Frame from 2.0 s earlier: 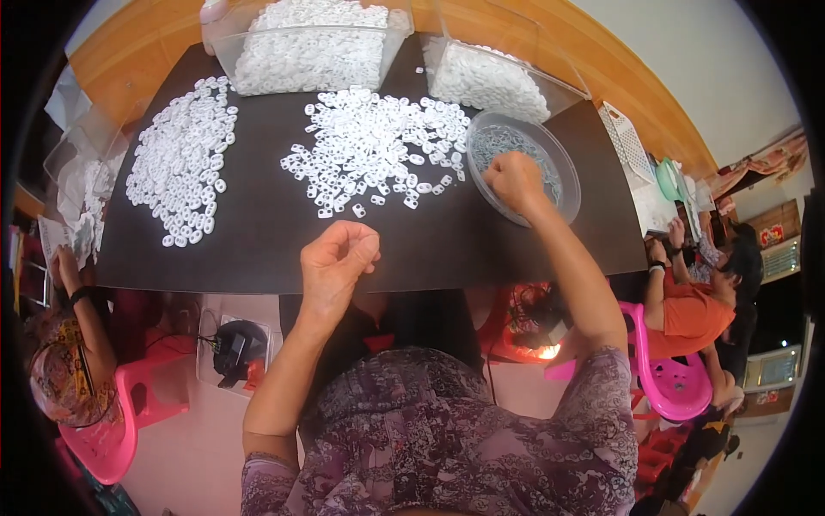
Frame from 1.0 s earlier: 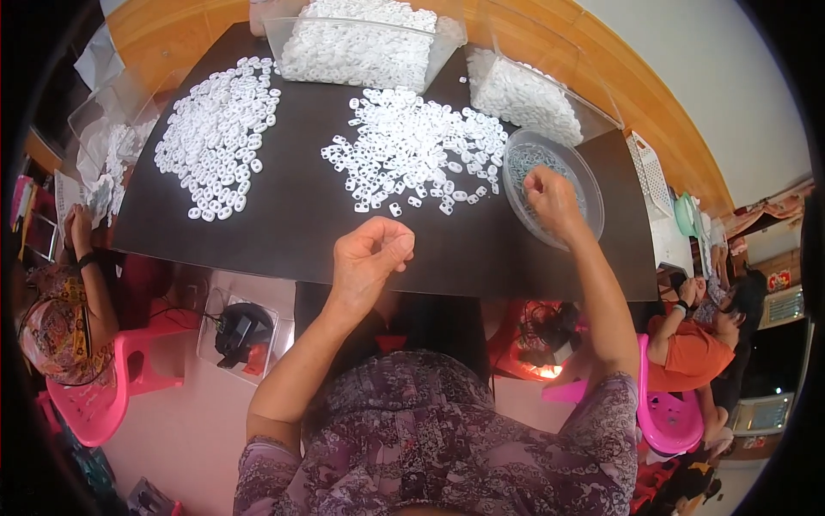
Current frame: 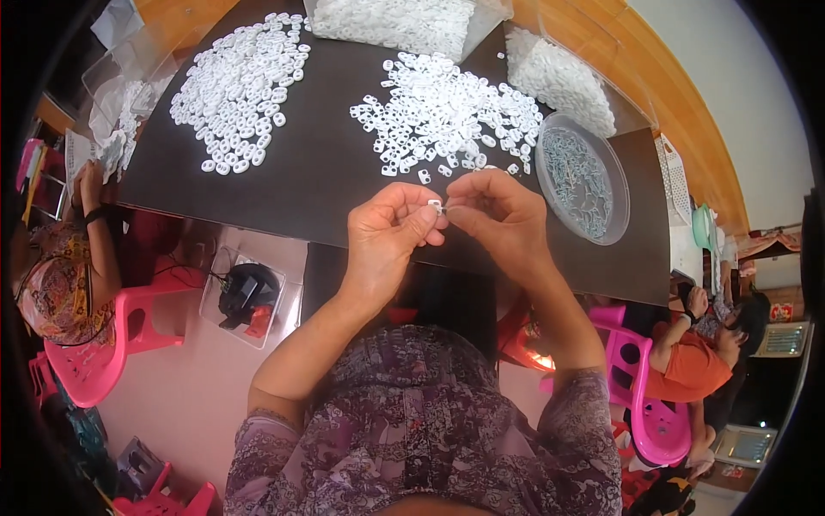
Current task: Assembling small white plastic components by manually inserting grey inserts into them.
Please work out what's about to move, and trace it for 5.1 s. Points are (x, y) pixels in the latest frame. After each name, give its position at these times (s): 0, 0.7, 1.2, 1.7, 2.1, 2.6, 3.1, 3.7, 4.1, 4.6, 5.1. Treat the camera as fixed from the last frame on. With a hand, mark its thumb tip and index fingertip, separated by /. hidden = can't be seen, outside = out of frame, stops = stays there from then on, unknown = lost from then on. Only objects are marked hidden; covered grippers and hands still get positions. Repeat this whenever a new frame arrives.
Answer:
small white plastic inner piece: (434, 205) (425, 210) (413, 203) (410, 209) (409, 201) (415, 197) (413, 185) (399, 191) (399, 194) (400, 202) (397, 202)
grey metal pin insert: (445, 209) hidden hidden hidden (420, 201) (426, 198) (423, 187) (416, 191) (411, 195) hidden hidden
white oval plastic shell: hidden hidden hidden hidden hidden (491, 174) (440, 196) (418, 197) (428, 193) (419, 188) (410, 193)
left hand: (436, 207)/(439, 201) (424, 212)/(429, 211) (413, 206)/(418, 207) (411, 212)/(418, 211) (409, 198)/(413, 197) (415, 197)/(417, 195) (413, 186)/(418, 183) (398, 191)/(403, 190) (396, 196)/(402, 190) (402, 205)/(406, 195) (400, 205)/(405, 195)
right hand: (453, 213)/(453, 191) (437, 218)/(437, 196) (426, 206)/(425, 193) (427, 209)/(426, 212) (505, 172)/(505, 160) (496, 176)/(500, 168) (443, 203)/(447, 189) (430, 206)/(427, 191) (433, 202)/(431, 186) (429, 193)/(425, 184) (419, 200)/(416, 189)

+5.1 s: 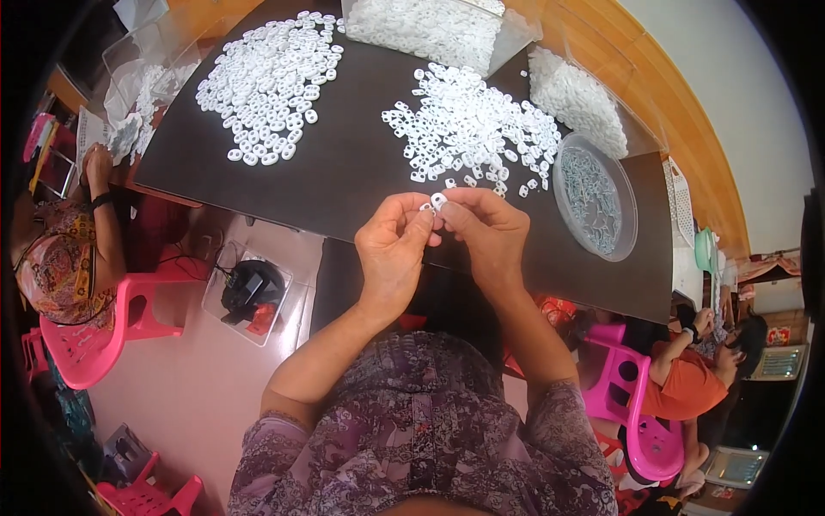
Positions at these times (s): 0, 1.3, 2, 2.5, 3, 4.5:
white oval plastic shell: (438, 200) (437, 211) (426, 217) (426, 220) (431, 217) hidden
left hand: (428, 210)/(433, 201) (428, 213)/(433, 191) (413, 215)/(422, 201) (413, 219)/(420, 208) (417, 212)/(426, 212) (537, 136)/(548, 138)
right hand: (447, 207)/(444, 196) (440, 226)/(447, 201) (430, 229)/(435, 207) (428, 226)/(438, 208) (438, 224)/(441, 209) (560, 205)/(573, 213)

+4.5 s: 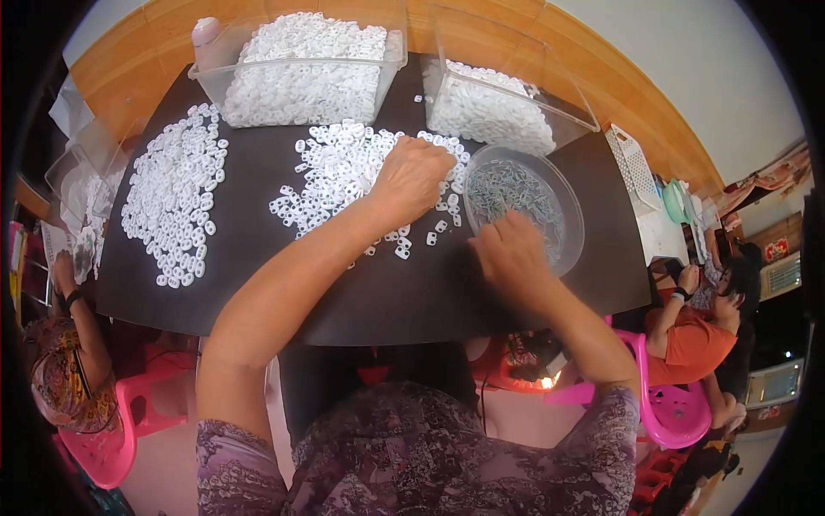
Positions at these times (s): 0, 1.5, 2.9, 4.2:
round clear bowl of grey metal inserts: (523, 208) (539, 215) (531, 213) (540, 209)
left hand: (433, 171)/(446, 168) (418, 251)/(430, 224) (283, 329)/(285, 311) (500, 237)/(495, 234)
right hand: (475, 239)/(491, 243) (497, 234)/(504, 232) (544, 217)/(543, 212) (519, 237)/(522, 236)

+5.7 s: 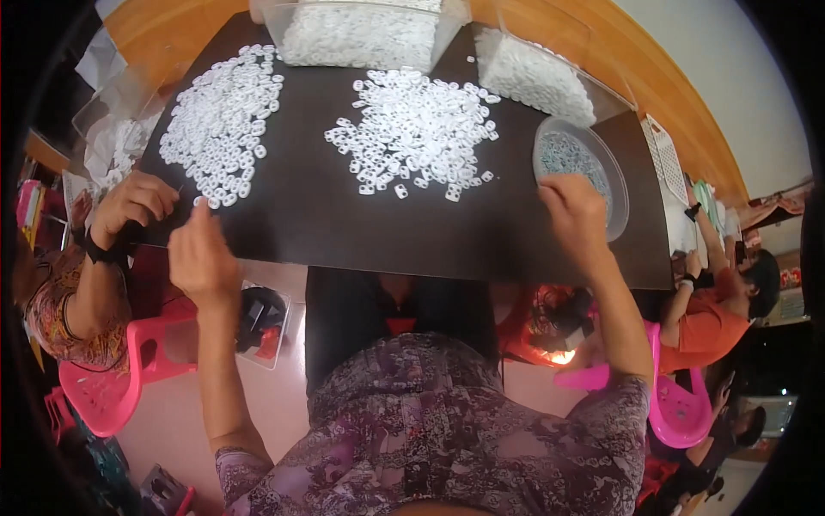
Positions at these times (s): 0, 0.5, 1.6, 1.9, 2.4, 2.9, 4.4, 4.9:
small white plastic inner piece: hidden hidden (416, 215) (417, 220) (413, 221) (411, 223) (391, 209) hidden
left hand: (208, 225)/(204, 196) (422, 215)/(427, 207) (415, 214)/(417, 215) (416, 219)/(419, 219) (411, 221)/(414, 221) (409, 223)/(411, 221) (387, 211)/(391, 207) (400, 226)/(403, 224)
right hand: (541, 188)/(541, 181) (489, 179)/(493, 177) (494, 135)/(494, 129) (488, 138)/(487, 132) (503, 133)/(498, 128) (497, 128)/(498, 127) (437, 193)/(441, 192) (450, 164)/(444, 153)

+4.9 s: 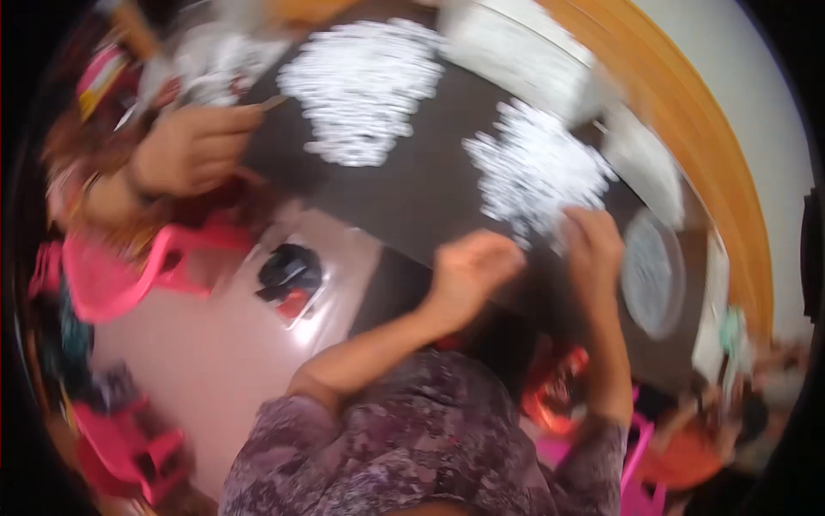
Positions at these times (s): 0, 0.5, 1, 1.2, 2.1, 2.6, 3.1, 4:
small white plastic inner piece: hidden hidden hidden (497, 275) (521, 254) (508, 239) (496, 237) (490, 240)
white oval plastic shell: hidden hidden hidden hidden (577, 218) (519, 233) (552, 222) hidden
left hand: (512, 257)/(514, 256) (492, 278)/(489, 270) (484, 279)/(483, 277) (499, 278)/(496, 277) (521, 254)/(520, 253) (508, 239)/(510, 235) (496, 237)/(498, 234) (486, 238)/(486, 235)
right hand: (569, 220)/(568, 208) (317, 124)/(309, 124) (407, 161)/(384, 147) (561, 200)/(557, 191) (580, 219)/(581, 216) (528, 239)/(523, 222) (558, 233)/(556, 220) (569, 255)/(563, 250)

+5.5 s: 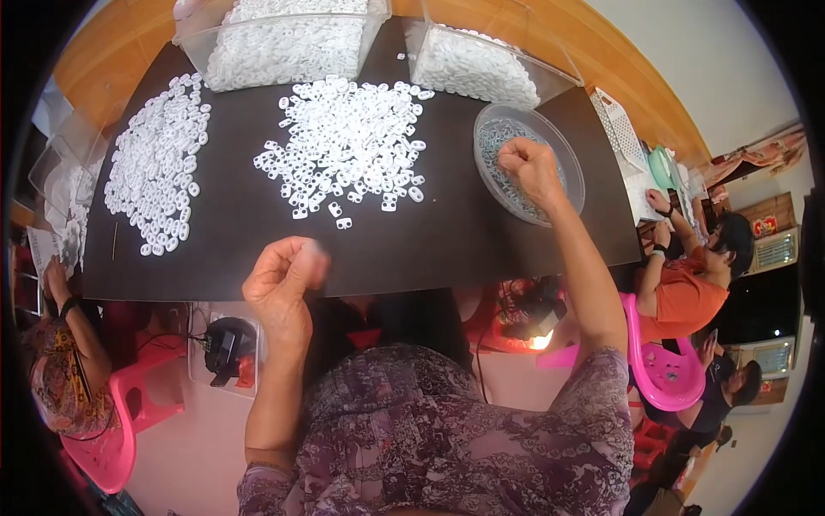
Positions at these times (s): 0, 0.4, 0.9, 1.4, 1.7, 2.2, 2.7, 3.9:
small white plastic inner piece: (316, 248) (315, 249) (317, 247) (313, 247) (313, 253) (323, 244) (307, 252) (286, 250)
grey metal pin insert: hidden hidden hidden hidden hidden (335, 242) (319, 249) (297, 242)
left hand: (305, 247)/(308, 242) (304, 247)/(306, 242) (308, 248)/(312, 242) (308, 249)/(311, 244) (305, 252)/(307, 247) (318, 246)/(324, 240) (305, 253)/(311, 248) (288, 254)/(293, 250)
right hand: (504, 158)/(503, 161) (506, 153)/(507, 159) (510, 156)/(511, 159) (514, 161)/(513, 161) (510, 163)/(507, 155) (347, 243)/(343, 223) (329, 250)/(324, 233) (303, 242)/(302, 242)

